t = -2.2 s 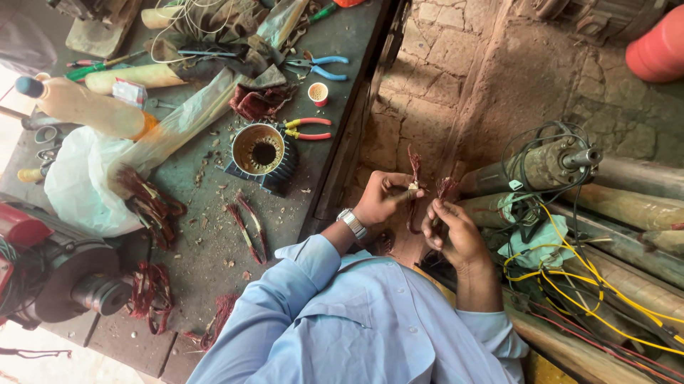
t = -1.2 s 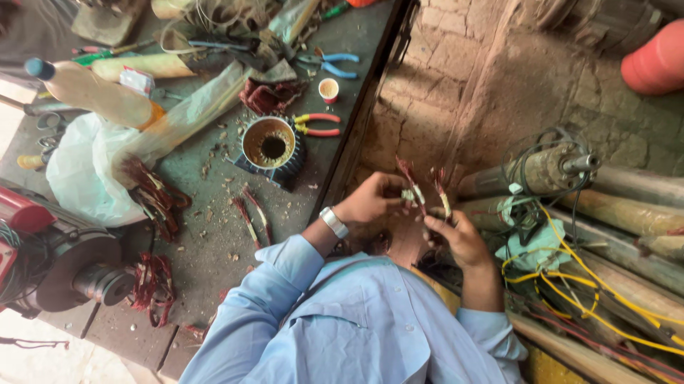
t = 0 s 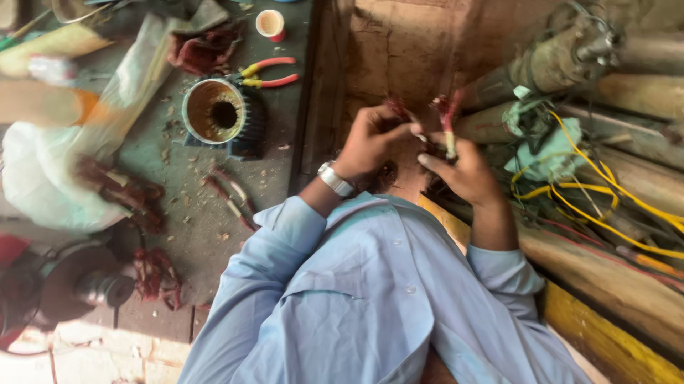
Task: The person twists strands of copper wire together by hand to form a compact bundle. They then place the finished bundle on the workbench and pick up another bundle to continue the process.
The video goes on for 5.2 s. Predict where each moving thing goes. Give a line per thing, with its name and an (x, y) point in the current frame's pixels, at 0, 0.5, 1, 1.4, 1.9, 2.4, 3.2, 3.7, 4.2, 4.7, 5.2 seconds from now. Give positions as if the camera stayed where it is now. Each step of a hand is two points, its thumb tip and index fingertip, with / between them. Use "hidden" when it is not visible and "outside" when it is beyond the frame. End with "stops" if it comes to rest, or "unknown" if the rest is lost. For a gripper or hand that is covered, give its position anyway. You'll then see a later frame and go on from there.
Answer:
copper wire bundle with white sleeves: (438, 133) (428, 138) (432, 129) (446, 118) (443, 120) (445, 128) (433, 146) (430, 146) (434, 128) (428, 129) (456, 121)
left hand: (420, 128)/(421, 128) (419, 134)/(419, 141) (420, 116)/(421, 128) (427, 124)/(420, 123) (411, 113)/(404, 96) (429, 132)/(431, 127) (422, 144)/(423, 155) (415, 164)/(412, 172) (411, 148)/(410, 145) (409, 151)/(411, 144) (436, 127)/(422, 145)
right hand: (425, 158)/(422, 144) (419, 157)/(413, 157) (431, 138)/(424, 150) (436, 125)/(429, 130) (441, 133)/(439, 133) (439, 141)/(439, 137) (432, 157)/(431, 153) (433, 148)/(419, 157) (430, 136)/(423, 146) (421, 144)/(420, 142) (440, 134)/(437, 141)

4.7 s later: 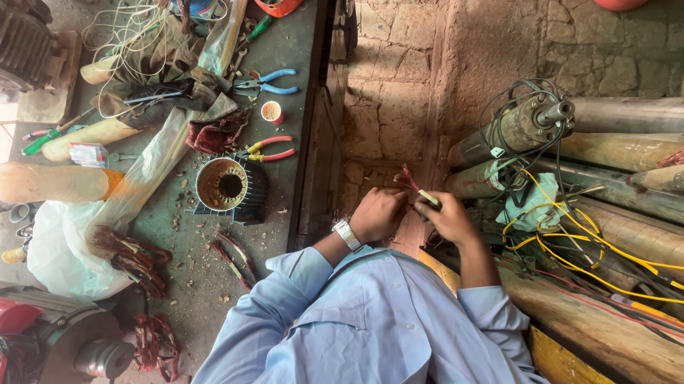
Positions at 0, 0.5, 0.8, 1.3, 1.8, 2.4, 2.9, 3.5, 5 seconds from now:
copper wire bundle with white sleeves: (419, 192) (441, 185) (435, 186) (449, 184) (444, 183) (443, 191) (444, 190) (443, 187) (429, 195)
left hand: (403, 212)/(404, 206) (424, 191)/(413, 207) (418, 196)/(417, 204) (421, 206)/(427, 184) (415, 202)/(425, 193) (416, 192)/(419, 187) (420, 189)/(420, 180) (415, 192)/(414, 179) (414, 189)/(410, 199)
right hand: (414, 205)/(414, 203) (428, 197)/(426, 203) (430, 194)/(422, 201) (445, 192)/(443, 197) (439, 196)/(436, 197) (446, 190)/(443, 194) (446, 188)/(440, 195) (449, 187)/(443, 193) (428, 215)/(431, 198)

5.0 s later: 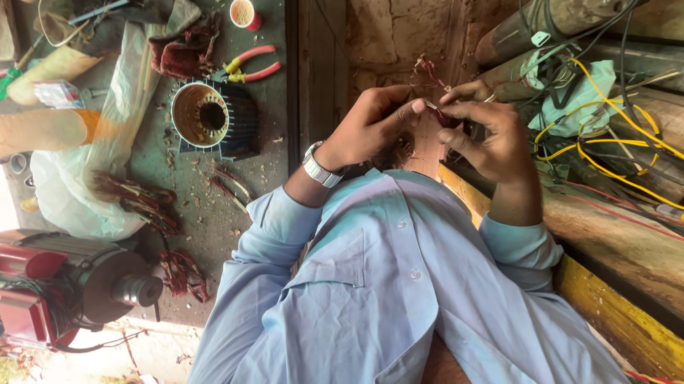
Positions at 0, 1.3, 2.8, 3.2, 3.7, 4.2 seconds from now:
copper wire bundle with white sleeves: (440, 111) (438, 100) (315, 122) (325, 131) (340, 120) (294, 204)
small red paper cup of tea: (244, 14) (244, 14) (244, 14) outside outside (311, 43)
left hand: (421, 106)/(417, 118) (415, 127)/(419, 56) (335, 119)/(344, 105) (325, 117)/(336, 106) (351, 115)/(337, 110) (300, 189)/(285, 192)
right hand: (440, 136)/(444, 114) (464, 96)/(453, 108) (329, 14)/outside (313, 22)/outside (330, 23)/outside (366, 38)/(350, 7)

